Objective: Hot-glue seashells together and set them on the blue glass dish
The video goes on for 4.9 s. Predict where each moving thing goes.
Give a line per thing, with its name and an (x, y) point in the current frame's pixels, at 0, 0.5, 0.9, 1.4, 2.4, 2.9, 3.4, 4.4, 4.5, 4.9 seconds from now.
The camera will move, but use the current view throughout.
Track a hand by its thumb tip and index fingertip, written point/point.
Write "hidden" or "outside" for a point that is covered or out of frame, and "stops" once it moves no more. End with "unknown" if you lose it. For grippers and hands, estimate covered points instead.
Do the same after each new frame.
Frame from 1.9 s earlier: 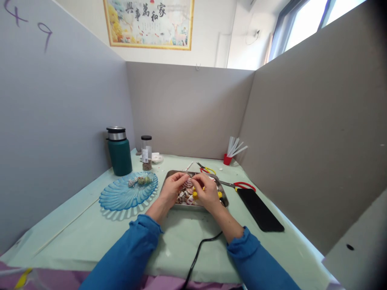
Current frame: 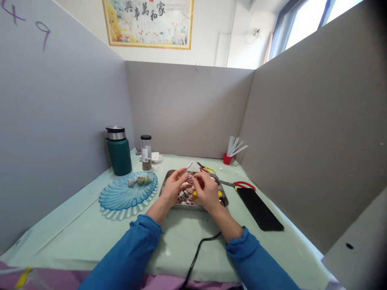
red-and-white striped seashell: (189, 180) (188, 180) (188, 176) (186, 181) (188, 185) (185, 177) (136, 169) (130, 183) stops
left hand: (188, 174)/(187, 169) (190, 177)/(188, 170) (191, 177)/(193, 173) (189, 174)/(191, 174) (192, 176)/(195, 181) (185, 176)/(188, 173) (141, 174)/(138, 172) (180, 182)/(182, 181) (179, 186)/(182, 183) (181, 185)/(182, 183)
right hand: (194, 179)/(193, 181) (194, 180)/(188, 175) (191, 181)/(185, 177) (197, 178)/(193, 174) (195, 178)/(193, 179) (199, 176)/(197, 174) (199, 177)/(196, 175) (205, 185)/(207, 189) (205, 191)/(209, 191) (205, 190)/(206, 190)

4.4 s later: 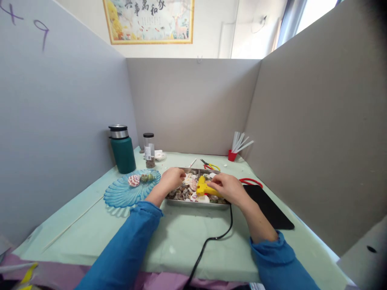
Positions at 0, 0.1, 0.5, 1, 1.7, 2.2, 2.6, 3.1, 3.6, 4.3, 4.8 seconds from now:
yellow hot glue gun: (206, 188) (204, 187) (205, 185) (217, 165) (210, 170) (212, 169) stops
small speckled seashell: hidden hidden hidden hidden (183, 171) hidden hidden hidden hidden hidden (191, 176)
left hand: (183, 179)/(186, 178) (183, 183)/(185, 180) (184, 182)/(186, 180) (188, 176)/(186, 172) (186, 175)/(186, 167) (183, 185)/(187, 182) (183, 188)/(186, 189) (184, 180)/(188, 180) (188, 191)/(186, 191) (189, 178)/(186, 178) (190, 175)/(189, 173)
right hand: (209, 182)/(212, 187) (210, 188)/(213, 188) (209, 187)/(210, 187) (215, 171)/(213, 174) (206, 177)/(207, 181) (207, 175)/(207, 178) (207, 175)/(208, 179) (208, 175)/(208, 178) stops

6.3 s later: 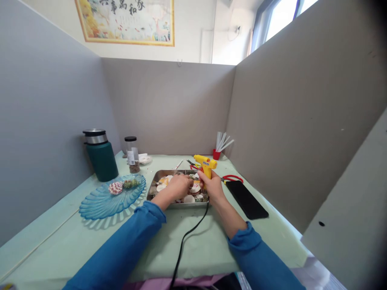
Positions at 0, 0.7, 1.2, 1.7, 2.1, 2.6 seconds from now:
yellow hot glue gun: (206, 164) (206, 164) (206, 165) (193, 169) stops
small speckled seashell: hidden hidden (176, 190) (181, 185) stops
left hand: (187, 188)/(192, 187) (173, 186)/(174, 186) (176, 187)/(173, 189) (178, 183)/(179, 183) (180, 185)/(181, 184) (177, 186)/(180, 181)
right hand: (198, 171)/(200, 171) (198, 172)/(199, 172) (197, 172)/(199, 172) (188, 180)/(190, 178) stops

